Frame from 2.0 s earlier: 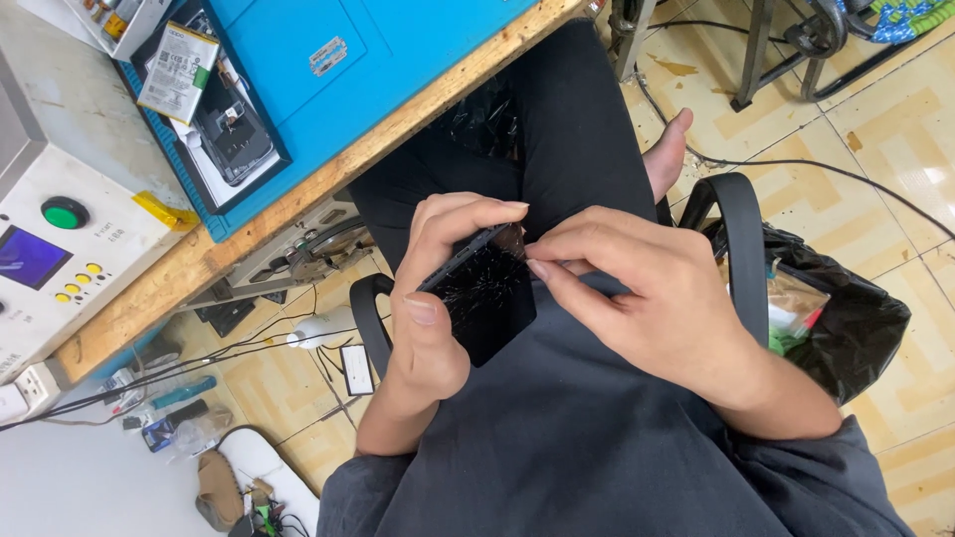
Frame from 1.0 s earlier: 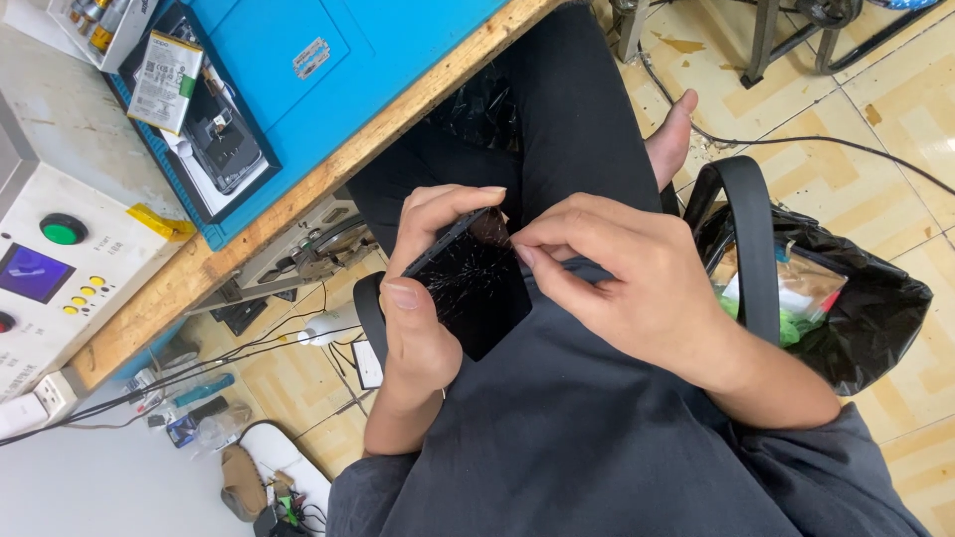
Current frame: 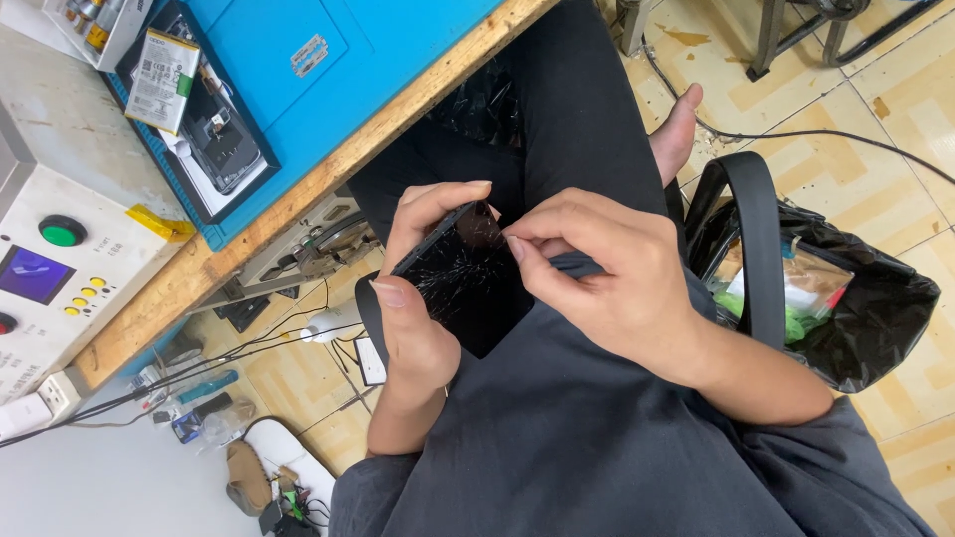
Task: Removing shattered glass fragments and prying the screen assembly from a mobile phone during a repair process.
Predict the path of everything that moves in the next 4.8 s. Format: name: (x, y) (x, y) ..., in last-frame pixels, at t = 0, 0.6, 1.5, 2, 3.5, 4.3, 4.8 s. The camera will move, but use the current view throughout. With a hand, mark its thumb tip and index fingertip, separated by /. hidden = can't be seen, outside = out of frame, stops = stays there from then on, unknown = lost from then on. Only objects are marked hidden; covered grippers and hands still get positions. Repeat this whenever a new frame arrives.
black phone with cracked screen: (470, 276) (470, 272) (477, 270) (454, 294) (466, 259) (472, 253) (477, 253)
left hand: (378, 284)/(483, 198) (389, 281)/(485, 194) (412, 282)/(491, 196) (343, 275)/(485, 251) (416, 275)/(508, 211) (421, 255)/(512, 203) (431, 248)/(518, 205)
right hand: (510, 240)/(508, 241) (509, 232)/(509, 236) (524, 205)/(528, 212) (865, 271)/(863, 282) (524, 245)/(523, 246) (530, 241)/(527, 246) (538, 238)/(532, 245)

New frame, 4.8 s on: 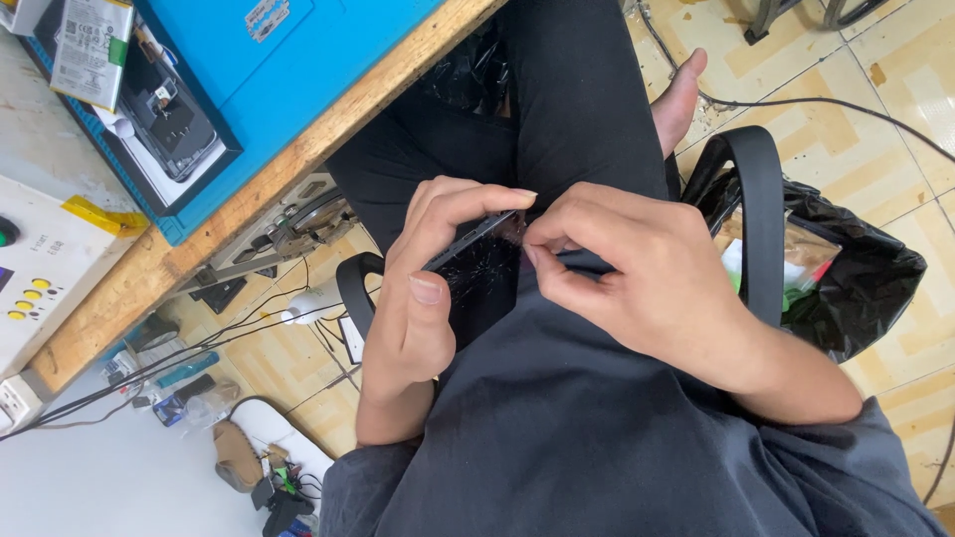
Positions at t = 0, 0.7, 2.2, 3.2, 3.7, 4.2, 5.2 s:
black phone with cracked screen: (477, 273) (404, 306) (398, 288) (411, 294) (407, 291) (405, 289) (413, 284)
left hand: (425, 279)/(522, 207) (280, 232)/(416, 240) (272, 273)/(413, 207) (263, 296)/(396, 225) (270, 269)/(398, 214) (273, 269)/(398, 209) (280, 272)/(405, 213)
right hand: (543, 240)/(537, 251) (807, 194)/(811, 189) (475, 265)/(475, 266) (473, 266)/(477, 277) (466, 264)/(471, 275) (459, 253)/(462, 269) (460, 250)/(487, 273)

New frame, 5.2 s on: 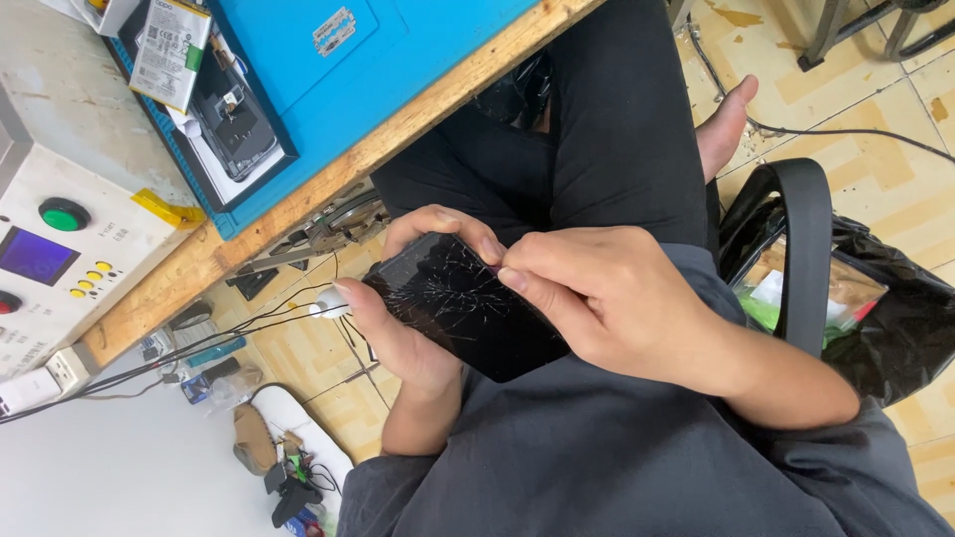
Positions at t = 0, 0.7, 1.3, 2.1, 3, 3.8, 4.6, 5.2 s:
black phone with cracked screen: (463, 304) (465, 306) (461, 313) (459, 312) (457, 302) (468, 289) (465, 288) (417, 325)
left hand: (341, 283)/(460, 235) (350, 281)/(476, 245) (334, 300)/(456, 248) (326, 301)/(455, 250) (361, 299)/(473, 226) (380, 261)/(488, 207) (379, 263)/(486, 212) (309, 253)/(427, 254)
right hand: (507, 273)/(532, 297) (504, 281)/(527, 301) (503, 279)/(504, 292) (503, 275)/(510, 295) (498, 242)/(497, 251) (509, 231)/(512, 241) (511, 231)/(518, 236) (920, 313)/outside

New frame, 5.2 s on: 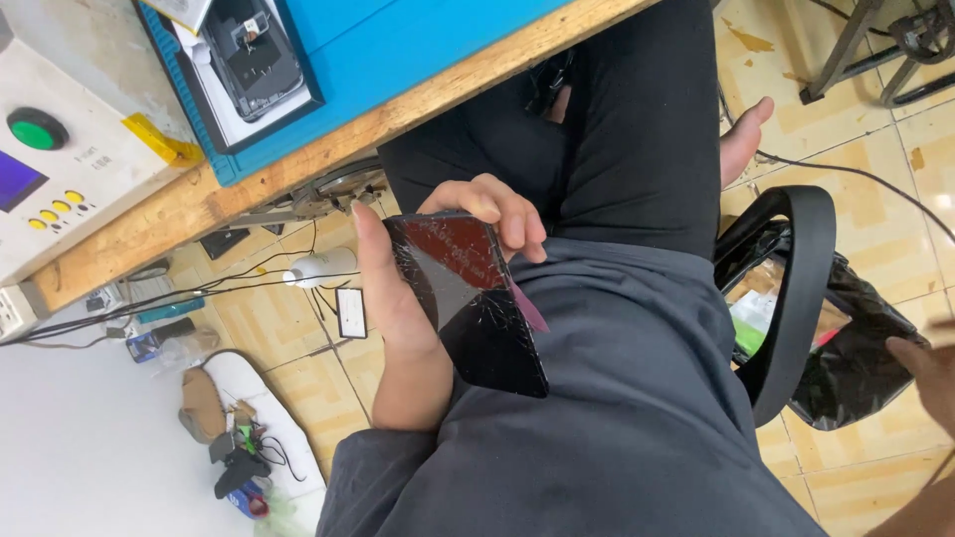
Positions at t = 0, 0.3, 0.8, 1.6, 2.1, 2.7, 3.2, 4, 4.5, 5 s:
black phone with cracked screen: (473, 301) (503, 333) (518, 300) (526, 307) (519, 312) (514, 311) (512, 311) (519, 309) (524, 308) (523, 300)
thin pink plastic pry card: (530, 310) (570, 343) hidden hidden hidden (552, 280) (549, 280) hidden hidden hidden
left hand: (360, 209)/(496, 226) (383, 247)/(536, 262) (406, 258)/(541, 232) (395, 266)/(538, 238) (391, 274)/(529, 241) (385, 279)/(520, 242) (381, 280)/(515, 243) (388, 269)/(522, 233) (390, 263)/(529, 234) (401, 251)/(535, 232)
right hand: (883, 347)/(914, 381) (839, 288)/(831, 252) (568, 276)/(568, 276) (566, 275)/(574, 287) (568, 277)/(569, 289) (571, 278)/(565, 290) (567, 280)/(564, 292) (559, 278)/(568, 285) (564, 281)/(576, 290) (563, 274)/(566, 283)

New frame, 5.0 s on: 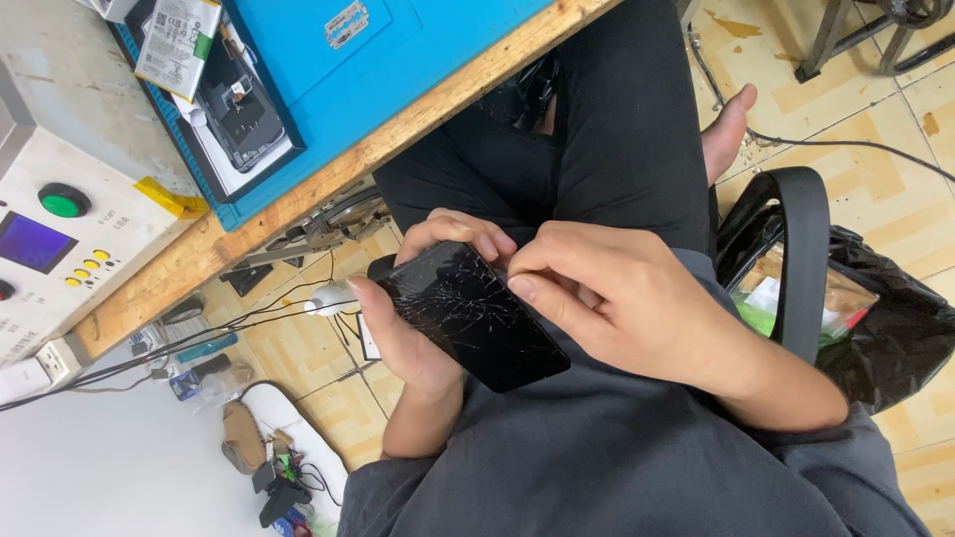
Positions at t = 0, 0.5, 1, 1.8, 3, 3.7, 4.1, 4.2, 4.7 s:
black phone with cracked screen: (472, 313) (473, 311) (467, 316) (462, 319) (456, 317) (442, 322) (437, 310) stops
left hand: (354, 280)/(477, 249) (356, 287)/(478, 250) (351, 303)/(464, 254) (348, 304)/(461, 259) (339, 298)/(448, 253) (323, 295)/(433, 251) (322, 278)/(434, 239) (323, 286)/(438, 237) (334, 295)/(450, 240)
right hand: (514, 284)/(520, 292) (511, 275)/(513, 284) (511, 274)/(512, 289) (516, 273)/(512, 291) (495, 275)/(501, 282) (502, 303)/(510, 294) (512, 291)/(494, 257) (504, 294)/(477, 255) (483, 266)/(484, 268)

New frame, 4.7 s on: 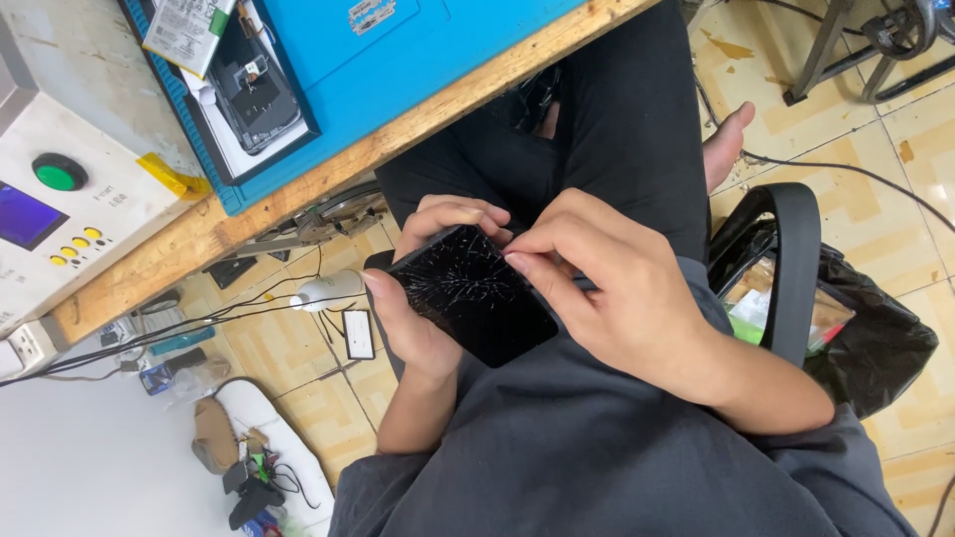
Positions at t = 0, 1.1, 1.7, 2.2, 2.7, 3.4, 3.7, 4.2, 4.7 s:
left hand: (369, 273)/(484, 225) (370, 261)/(484, 222) (365, 288)/(472, 233) (364, 292)/(466, 234) (363, 292)/(464, 233) (357, 277)/(461, 225) (355, 272)/(467, 225) (351, 263)/(465, 223) (350, 271)/(463, 228)
right hand: (514, 254)/(515, 255) (503, 236)/(513, 252) (508, 242)/(512, 261) (508, 242)/(513, 261) (509, 244)/(512, 261) (502, 251)/(499, 256) (499, 249)/(498, 257) (486, 237)/(494, 248) (494, 238)/(491, 250)

